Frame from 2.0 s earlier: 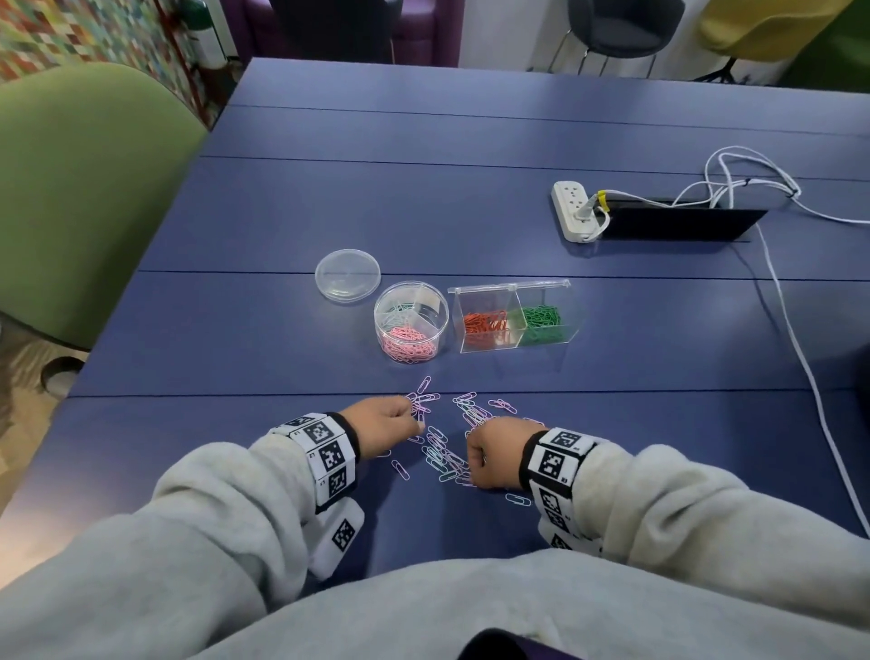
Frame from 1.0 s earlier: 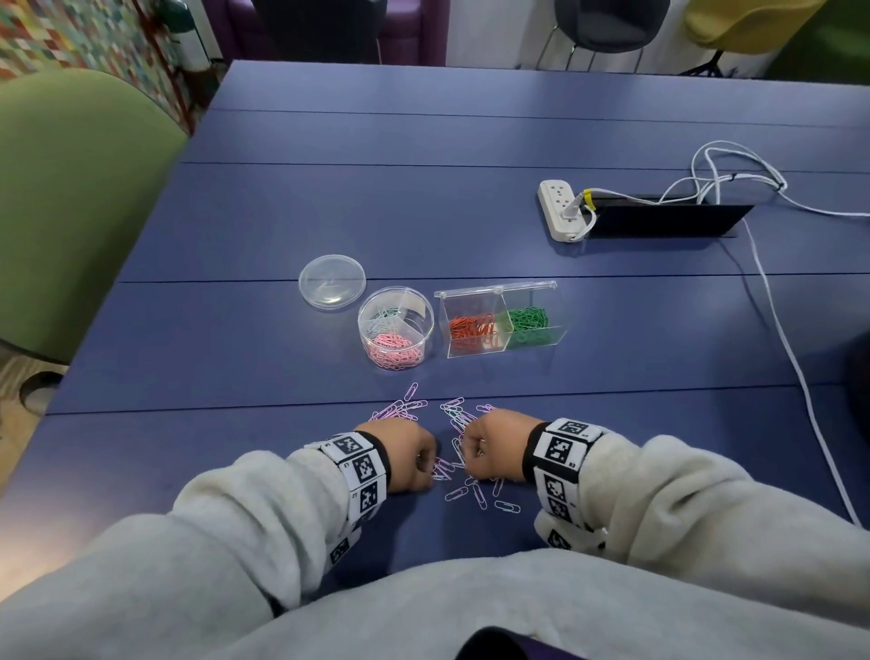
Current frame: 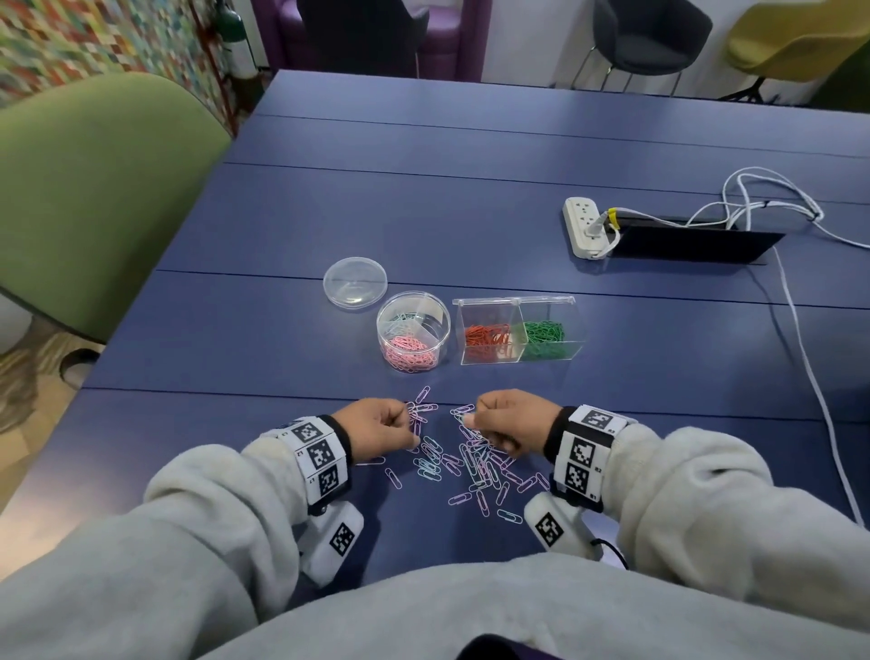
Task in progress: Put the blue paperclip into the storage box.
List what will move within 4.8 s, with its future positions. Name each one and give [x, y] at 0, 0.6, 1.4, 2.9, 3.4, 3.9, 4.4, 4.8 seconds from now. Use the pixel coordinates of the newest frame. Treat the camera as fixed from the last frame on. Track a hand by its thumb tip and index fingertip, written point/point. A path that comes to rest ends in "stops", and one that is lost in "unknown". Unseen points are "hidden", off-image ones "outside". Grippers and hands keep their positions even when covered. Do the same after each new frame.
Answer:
light blue paperclips: [430, 460] [430, 460] [430, 457] hidden [403, 406] [375, 401] [349, 382] hidden
left hand: [415, 440]/[399, 435] [360, 431]/[341, 432] [425, 473]/[437, 423] [416, 406]/[412, 418] [402, 394]/[407, 405] [383, 381]/[387, 388] [363, 344]/[358, 376] [358, 364]/[368, 376]
right hand: [463, 422]/[489, 426] [431, 450]/[438, 448] [493, 434]/[503, 431] [514, 464]/[534, 465] [519, 506]/[513, 509] [516, 418]/[528, 441] [466, 403]/[476, 410] [427, 410]/[438, 399]

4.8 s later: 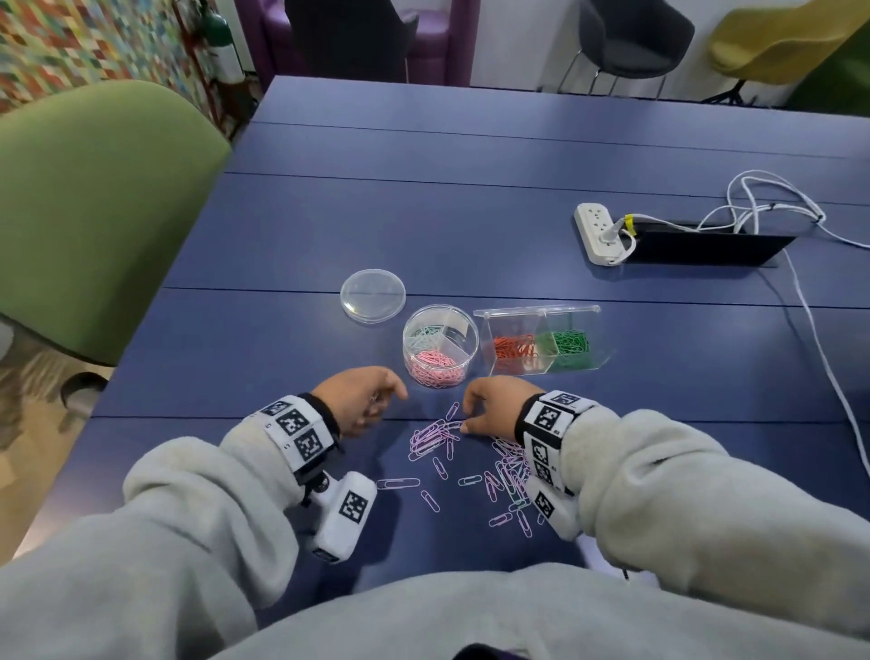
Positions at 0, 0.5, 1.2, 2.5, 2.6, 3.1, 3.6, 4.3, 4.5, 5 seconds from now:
left hand: [388, 383]/[402, 396] [429, 446]/[414, 437] [396, 436]/[390, 430] [420, 399]/[430, 410] [429, 399]/[427, 406] [435, 405]/[460, 409] [461, 402]/[446, 432] [483, 487]/[477, 472] [479, 482]/[476, 477] [451, 422]/[447, 423]
right hand: [460, 428]/[470, 416] [491, 444]/[494, 454] [456, 420]/[456, 419] [573, 401]/[581, 408] [570, 394]/[584, 406] [610, 361]/[620, 371] [606, 369]/[623, 388] [520, 494]/[513, 488] [531, 493]/[518, 491] [529, 498]/[530, 501]

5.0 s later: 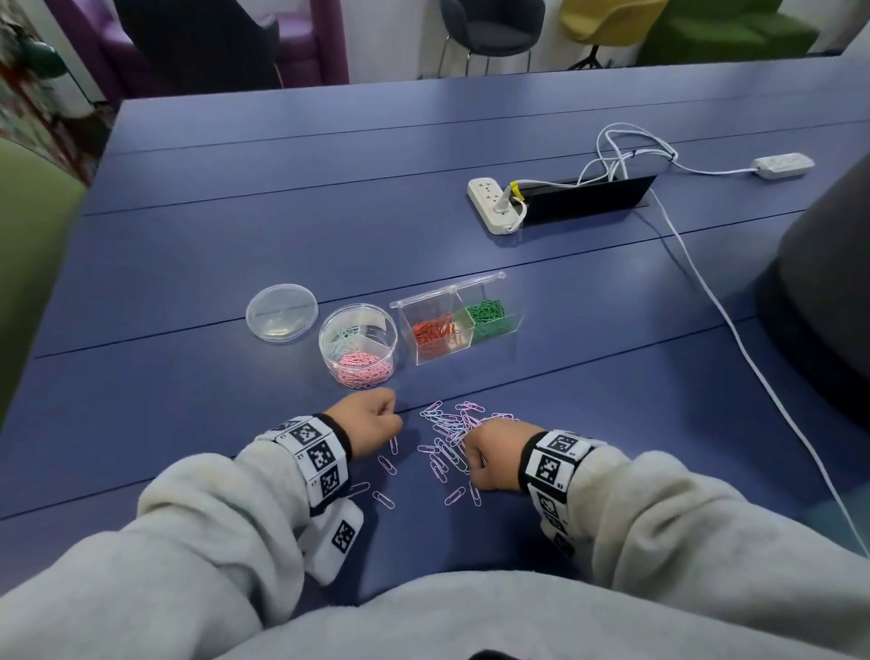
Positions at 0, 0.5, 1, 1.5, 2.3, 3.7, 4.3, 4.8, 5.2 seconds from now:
left hand: [388, 417]/[381, 419] [423, 447]/[417, 441] [448, 453]/[456, 448] [417, 434]/[425, 428] [445, 462]/[443, 455] [431, 420]/[429, 420] [343, 322]/[344, 318] [346, 322]/[355, 308] [330, 313]/[344, 295]
right hand: [477, 468]/[478, 471] [519, 400]/[511, 399] [495, 429]/[498, 432] [497, 440]/[496, 441] [497, 463]/[498, 467] [486, 378]/[491, 383] [387, 324]/[387, 323] [376, 314]/[375, 311] [357, 310]/[355, 300]

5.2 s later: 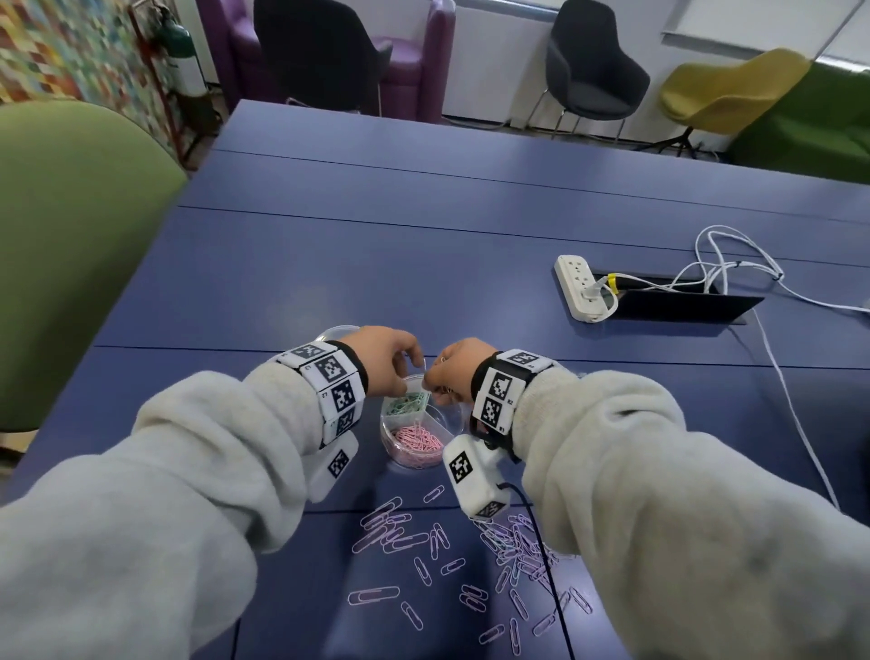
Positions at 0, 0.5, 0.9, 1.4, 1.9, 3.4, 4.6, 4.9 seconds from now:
left hand: [402, 383]/[419, 365] [373, 390]/[386, 380] [398, 434]/[412, 426] [475, 521]/[486, 504] [481, 527]/[482, 509] [487, 526]/[487, 511] [457, 505]/[478, 501] [483, 538]/[489, 522]
right hand: [429, 384]/[431, 376] [421, 373]/[420, 376] [496, 425]/[487, 423] [569, 553]/[559, 531] [580, 545]/[580, 549] [557, 540]/[546, 534] [573, 517]/[564, 542] [544, 547]/[560, 546]

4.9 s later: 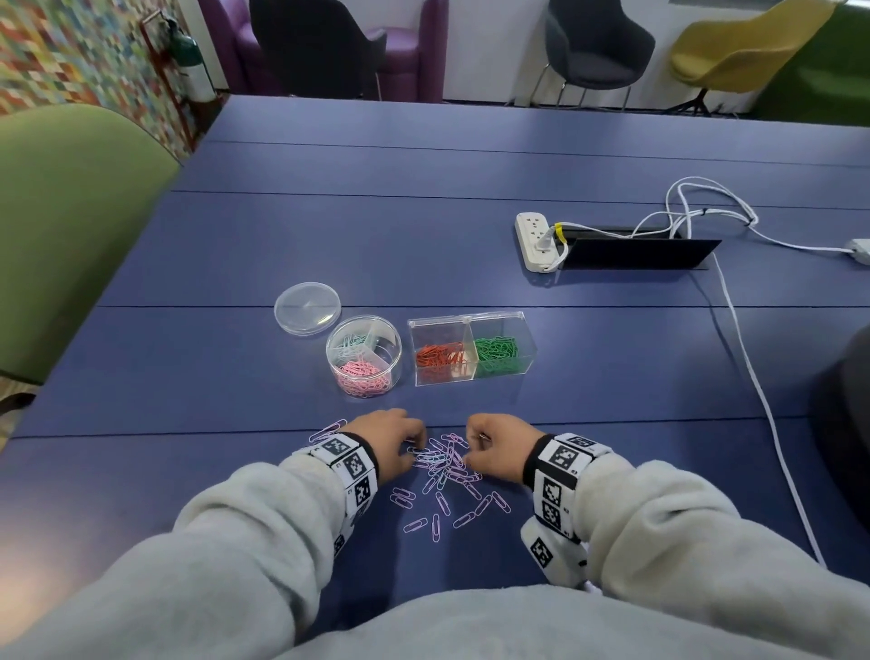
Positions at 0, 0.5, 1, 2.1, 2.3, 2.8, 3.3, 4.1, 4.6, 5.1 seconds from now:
left hand: [414, 451]/[424, 441] [410, 445]/[404, 444] [397, 427]/[417, 430] [428, 457]/[427, 450] [432, 470]/[428, 450] [422, 462]/[418, 459] [361, 396]/[362, 401] [311, 350]/[311, 355] [345, 317]/[356, 317] [339, 322]/[347, 313]
right hand: [466, 456]/[476, 452] [446, 465]/[447, 467] [450, 452]/[443, 450] [451, 455]/[449, 453] [462, 451]/[464, 450] [486, 439]/[468, 441] [450, 474]/[449, 468] [410, 403]/[416, 404] [368, 317]/[367, 319] [361, 319]/[353, 315]

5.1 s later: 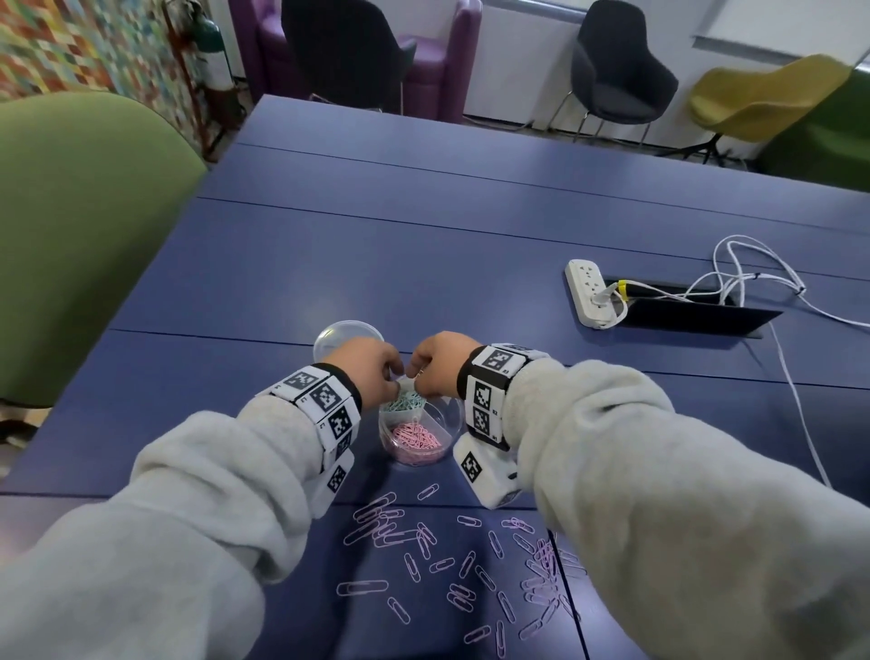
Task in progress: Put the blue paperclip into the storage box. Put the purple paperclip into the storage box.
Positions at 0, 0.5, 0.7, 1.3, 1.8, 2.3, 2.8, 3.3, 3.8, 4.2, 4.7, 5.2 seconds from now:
purple paperclips: [478, 561] [478, 561] [478, 561] [488, 564] [479, 567] [462, 571] [450, 558] [463, 554] [460, 567] [459, 568] [453, 572] [473, 567]
left hand: [396, 380]/[402, 367] [378, 421]/[383, 405] [374, 515]/[389, 465] [398, 560]/[406, 496] [387, 581]/[393, 483] [400, 580]/[416, 513] [408, 597]/[420, 512] [406, 526]/[430, 478] [409, 522]/[426, 471] [422, 571]/[440, 508] [436, 584]/[444, 542] [434, 576]/[441, 575]
right hand: [424, 381]/[410, 372] [449, 387]/[432, 386] [518, 454]/[499, 455] [562, 599]/[550, 517] [576, 644]/[572, 573] [513, 582]/[498, 563] [500, 601]/[463, 602] [526, 555]/[496, 507] [534, 597]/[527, 523] [495, 614]/[484, 528] [478, 582]/[462, 546] [494, 564]/[482, 544]

